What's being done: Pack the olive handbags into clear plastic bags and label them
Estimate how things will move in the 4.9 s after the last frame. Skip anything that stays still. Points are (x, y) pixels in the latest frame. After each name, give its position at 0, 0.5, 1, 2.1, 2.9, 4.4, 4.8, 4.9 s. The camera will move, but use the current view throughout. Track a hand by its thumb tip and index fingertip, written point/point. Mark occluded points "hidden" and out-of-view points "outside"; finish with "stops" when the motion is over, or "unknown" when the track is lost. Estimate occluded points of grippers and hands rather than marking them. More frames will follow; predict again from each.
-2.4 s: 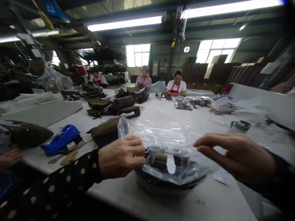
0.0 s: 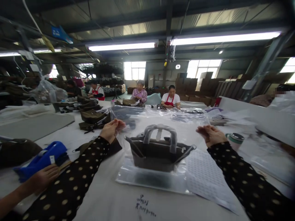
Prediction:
olive handbag: (158, 153) (162, 166) (182, 150) stops
clear plastic bag: (159, 141) (162, 185) (172, 181) (167, 176) (187, 150) stops
sheet of white labels: (207, 177) (207, 177) (207, 177) (207, 177) (217, 154) (231, 150) (233, 149) (234, 148)
left hand: (119, 121)/(121, 125) (128, 191)/(129, 202) (152, 172)/(154, 176) (144, 153)/(139, 151) (200, 176)/(196, 168) (210, 174)/(211, 180) (211, 176)/(212, 182) (211, 174)/(213, 181)
right hand: (203, 127)/(206, 130) (205, 206)/(207, 216) outside/(231, 220) (202, 199)/(201, 198) (220, 188)/(218, 186) (222, 178)/(219, 176) (223, 176)/(222, 176) (224, 176)/(222, 178)

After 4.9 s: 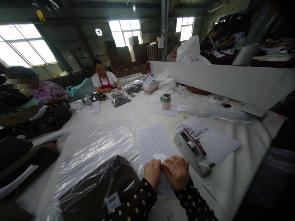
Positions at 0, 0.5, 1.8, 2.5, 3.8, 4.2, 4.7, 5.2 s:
small white label sticker: hidden hidden hidden hidden (165, 171) (176, 161) (163, 165) (117, 214)
left hand: (157, 161)/(159, 170) (159, 162)/(161, 175) (159, 168)/(162, 177) (160, 168)/(160, 177) (163, 177)/(167, 177) (163, 170)/(168, 164) (163, 178)/(166, 166) outside
right hand: (164, 164)/(163, 165) (164, 167)/(164, 170) (166, 173)/(165, 172) (166, 173)/(165, 174) (170, 170)/(166, 172) (179, 161)/(177, 162) (165, 168)/(163, 165) (123, 206)/(125, 197)

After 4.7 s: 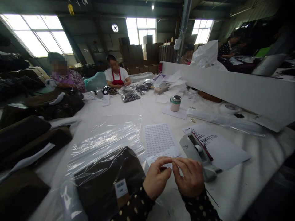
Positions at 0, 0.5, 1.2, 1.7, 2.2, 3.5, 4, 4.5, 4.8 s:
olive handbag: (110, 183) (110, 183) (110, 183) (110, 183) (110, 183) hidden hidden outside outside
clear plastic bag: (110, 192) (110, 192) (115, 206) (116, 205) (119, 200) hidden hidden (119, 202) (117, 206)
small white label sticker: (172, 160) (132, 193) hidden hidden hidden hidden hidden hidden hidden
left hand: (172, 172)/(176, 161) (125, 201)/(129, 200) outside/(62, 215) outside outside unknown
right hand: (174, 164)/(173, 160) (138, 187)/(138, 182) (77, 176)/(80, 181) (82, 174)/(86, 180) (87, 169)/(99, 160) unknown

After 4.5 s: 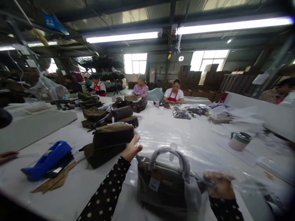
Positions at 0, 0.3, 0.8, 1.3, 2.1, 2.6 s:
olive handbag: (170, 189) (173, 186) (164, 183) (162, 143) (163, 175) (163, 175)
clear plastic bag: (173, 178) (176, 177) (167, 171) (167, 136) (165, 201) (166, 197)
left hand: (141, 146)/(139, 136) (138, 141)/(140, 141) (130, 133)/(131, 136) (126, 115)/(129, 119) outside (146, 190)/(147, 192)
right hand: (234, 176)/(219, 183) (235, 176)/(235, 174) (233, 151)/(230, 152) unknown

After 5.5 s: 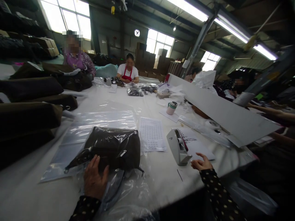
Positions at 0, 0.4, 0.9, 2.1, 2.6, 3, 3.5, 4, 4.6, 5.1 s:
olive handbag: (112, 149) (109, 152) (107, 154) (111, 160) (111, 160) (111, 160) (111, 160) (111, 160) (111, 160) (110, 162)
clear plastic bag: (113, 169) (114, 173) (109, 176) (111, 183) (100, 186) (104, 180) (102, 178) (107, 174) (102, 181) (109, 173)
left hand: (108, 165)/(99, 156) (105, 169)/(95, 160) (102, 172)/(89, 163) outside outside/(58, 211) (94, 174)/(94, 174) (100, 213)/(101, 191) (102, 183)/(98, 169) (102, 183)/(91, 169) (105, 180)/(100, 167)
right hand: (191, 158)/(195, 153) (141, 158)/(142, 145) (104, 156)/(104, 140) (143, 184)/(142, 178) (130, 186)/(134, 174) (129, 185)/(137, 171) (126, 177)/(137, 170) (130, 179)/(137, 169) (87, 178)/(101, 170) (108, 150)/(114, 140)

